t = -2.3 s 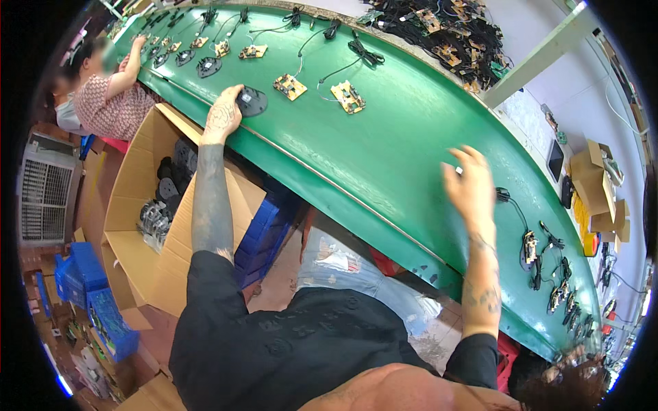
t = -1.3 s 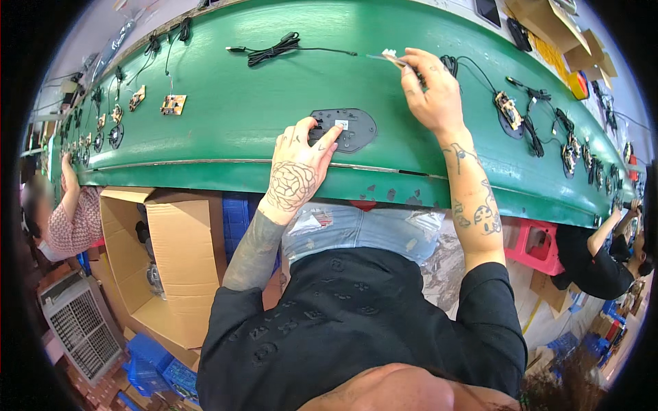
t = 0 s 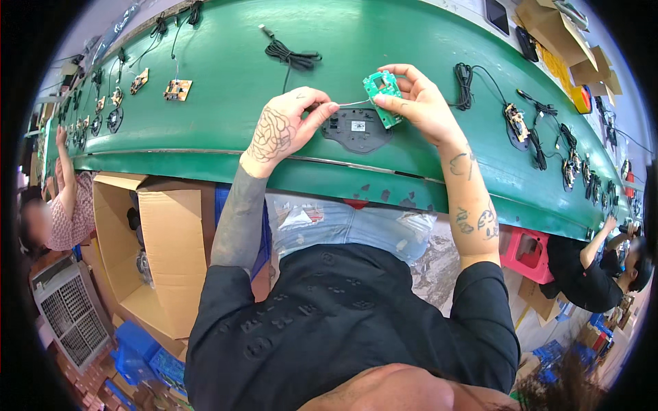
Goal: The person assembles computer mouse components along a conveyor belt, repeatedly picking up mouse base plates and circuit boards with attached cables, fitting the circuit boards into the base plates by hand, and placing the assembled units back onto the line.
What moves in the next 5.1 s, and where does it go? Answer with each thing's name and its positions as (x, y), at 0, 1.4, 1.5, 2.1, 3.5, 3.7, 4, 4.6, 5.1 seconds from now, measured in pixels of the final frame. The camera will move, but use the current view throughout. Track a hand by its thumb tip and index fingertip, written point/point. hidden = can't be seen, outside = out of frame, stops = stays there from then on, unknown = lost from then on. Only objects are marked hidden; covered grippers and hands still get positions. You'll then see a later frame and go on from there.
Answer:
black mouse base plate: (357, 128) (368, 136) (370, 138) (375, 138) (386, 137) (384, 137) (389, 136) (394, 138) (408, 139)
mouse circuit board with cable: (385, 97) (360, 119) (364, 122) (367, 128) (376, 123) (380, 129) (384, 127) (387, 130) (401, 130)
left hand: (335, 110)/(326, 105) (339, 129)/(352, 109) (340, 129)/(353, 106) (341, 135)/(347, 118) (368, 135)/(366, 111) (370, 137)/(370, 115) (373, 136)/(373, 114) (377, 139)/(375, 117) (392, 141)/(388, 120)
right hand: (374, 98)/(379, 69) (382, 132)/(372, 114) (382, 139)/(370, 125) (389, 146)/(370, 135) (408, 142)/(382, 131) (406, 142)/(392, 130) (409, 144)/(399, 136) (403, 132)/(406, 127) (416, 134)/(418, 127)

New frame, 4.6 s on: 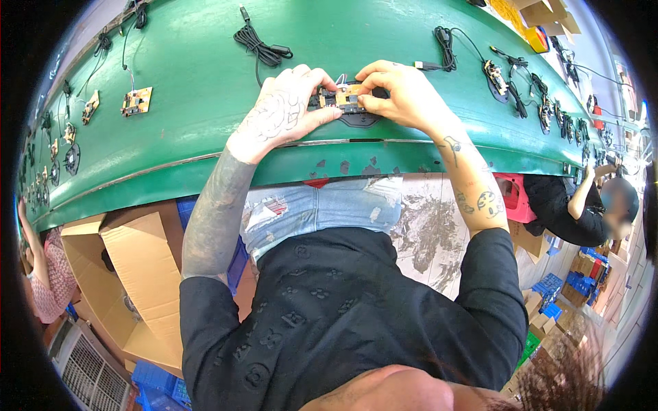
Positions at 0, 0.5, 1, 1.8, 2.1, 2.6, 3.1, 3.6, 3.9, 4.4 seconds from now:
black mouse base plate: (353, 106) (370, 105) (383, 112) (379, 116) (377, 115) (371, 109) (398, 115) (405, 116) (411, 115) hidden
mouse circuit board with cable: (344, 99) (360, 96) (375, 101) (379, 106) (377, 107) (368, 101) (390, 104) (397, 106) (403, 105) hidden
left hand: (334, 111)/(328, 87) (352, 110)/(344, 88) (340, 108)/(337, 85) (315, 102)/(317, 97) (315, 101)/(317, 95) (305, 92)/(303, 88) (349, 99)/(349, 93) (359, 105)/(362, 97) (364, 99)/(364, 94) (225, 87)/(214, 75)
right hand: (362, 97)/(364, 92) (377, 98)/(378, 90) (368, 98)/(366, 92) (370, 104)/(368, 99) (367, 101)/(364, 95) (355, 94)/(352, 88) (405, 106)/(406, 97) (410, 109)/(412, 100) (420, 109)/(419, 98) (444, 61)/(447, 50)

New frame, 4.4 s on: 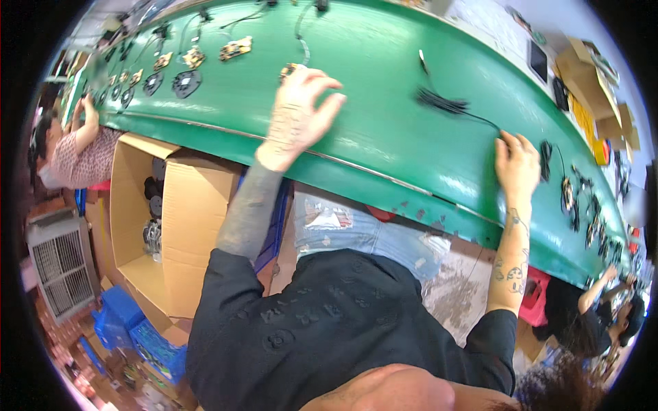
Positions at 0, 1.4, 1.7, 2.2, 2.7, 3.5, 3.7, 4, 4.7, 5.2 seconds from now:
black mouse base plate: (186, 83) (401, 139) (405, 145) (408, 146) (413, 149) (415, 151) (416, 152) (418, 152) (424, 156) (428, 159)
mouse circuit board with cable: (289, 72) (448, 115) (449, 112) (440, 111) (451, 118) (437, 119) (435, 119) (437, 117) (423, 147) (426, 150)
left hand: (340, 98)/(335, 85) (384, 150)/(387, 125) (387, 159)/(398, 140) (393, 165)/(402, 143) (411, 131)/(417, 116) (389, 141)/(386, 136) (387, 140)/(382, 133) (391, 140)/(403, 131) (392, 143)/(411, 131) (397, 147)/(413, 134)
right hand: (502, 141)/(506, 133) (445, 129)/(457, 113) (448, 119)/(453, 108) (443, 118)/(446, 110) (454, 122)/(445, 109) (438, 118)/(441, 112) (437, 119)/(441, 114) (439, 116)/(444, 109) (434, 165)/(430, 149) (446, 167)/(431, 151)

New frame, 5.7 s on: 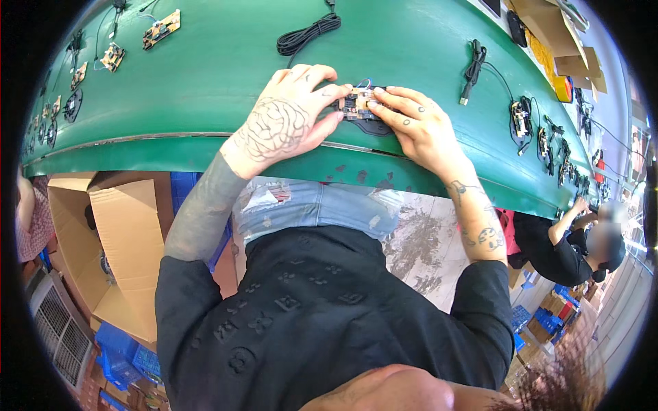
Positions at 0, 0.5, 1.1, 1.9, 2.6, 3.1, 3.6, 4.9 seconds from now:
black mouse base plate: (370, 112) (376, 113) (378, 113) (383, 113) (390, 116) (375, 102) (457, 70) (488, 104)
mouse circuit board with cable: (362, 104) (378, 106) (375, 106) (387, 106) (390, 109) (373, 95) hidden (487, 96)
black mouse base plate: (73, 105) (73, 105) (73, 105) (73, 105) (73, 105) (73, 105) (95, 105) (315, 96)
mouse circuit board with cable: (161, 30) (161, 30) (161, 30) (161, 30) (161, 30) (161, 30) (161, 30) (356, 35)
left hand: (336, 114)/(348, 88) (342, 115)/(345, 86) (328, 108)/(328, 92) (330, 100)/(336, 96) (344, 101)/(347, 92) (181, 54)/(181, 50) (89, 112)/(87, 102) (332, 112)/(308, 76)
right hand: (393, 121)/(368, 102) (391, 114)/(388, 98) (387, 108)/(389, 100) (388, 108)/(388, 100) (386, 106)/(384, 95) (374, 103)/(374, 96) (446, 69)/(451, 61) (364, 44)/(371, 22)

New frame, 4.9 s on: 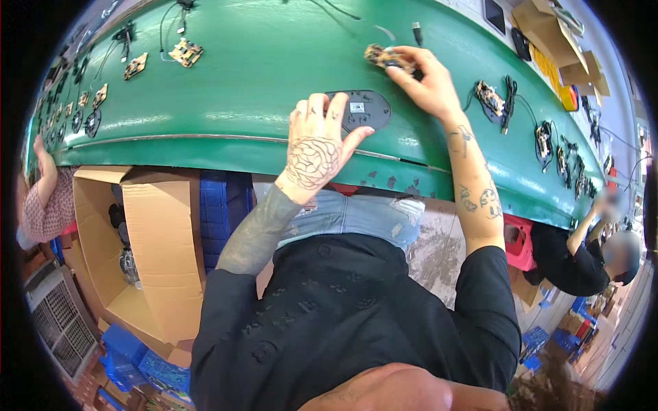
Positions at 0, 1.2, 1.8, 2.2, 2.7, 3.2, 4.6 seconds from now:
black mouse base plate: (357, 111) (370, 119) (374, 117) (377, 118) (381, 121) (386, 124) (380, 129)
mouse circuit board with cable: (391, 60) (393, 84) (394, 75) (398, 81) (385, 112) stops
left hand: (365, 129)/(345, 96) (333, 106)/(325, 104) (339, 106)/(345, 97) (344, 105)/(360, 96) (347, 115)/(370, 92) (353, 119)/(368, 98) (365, 131)/(366, 101)
right hand: (391, 69)/(396, 49) (378, 88)/(387, 80) (375, 76)/(395, 67) (391, 81)/(395, 70) (393, 130)/(384, 115) (401, 133)/(386, 120) (394, 125)/(393, 116)

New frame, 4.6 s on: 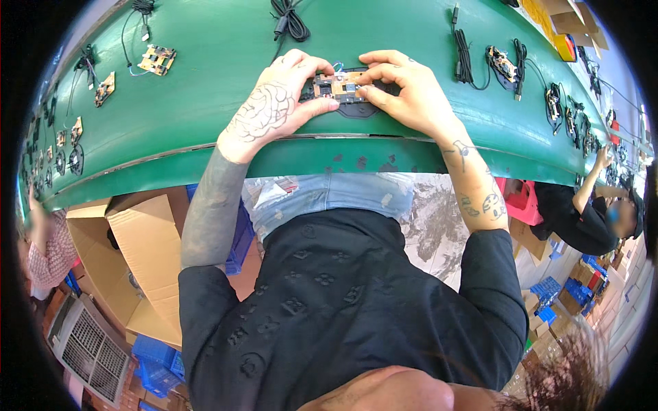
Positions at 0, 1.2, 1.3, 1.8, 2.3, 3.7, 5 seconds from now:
black mouse base plate: (349, 97) (351, 93) (352, 93) (359, 94) (370, 94) hidden hidden
mouse circuit board with cable: (340, 87) (342, 85) (342, 85) (349, 85) (361, 86) hidden hidden
black mouse base plate: (76, 160) (76, 160) (76, 160) (76, 160) (76, 160) (86, 150) (305, 96)
mouse circuit board with cable: (157, 60) (157, 60) (157, 60) (157, 60) (157, 60) (197, 38) (381, 20)
left hand: (331, 102)/(328, 68) (299, 93)/(305, 83) (297, 92)/(305, 84) (304, 91)/(316, 84) (321, 92)/(327, 87) (90, 157)/(82, 145) (290, 97)/(272, 75)
right hand: (366, 90)/(362, 80) (365, 87)/(363, 81) (366, 85)/(365, 81) (373, 86)/(371, 81) (386, 89)/(384, 82) (200, 61)/(191, 26) (375, 4)/outside

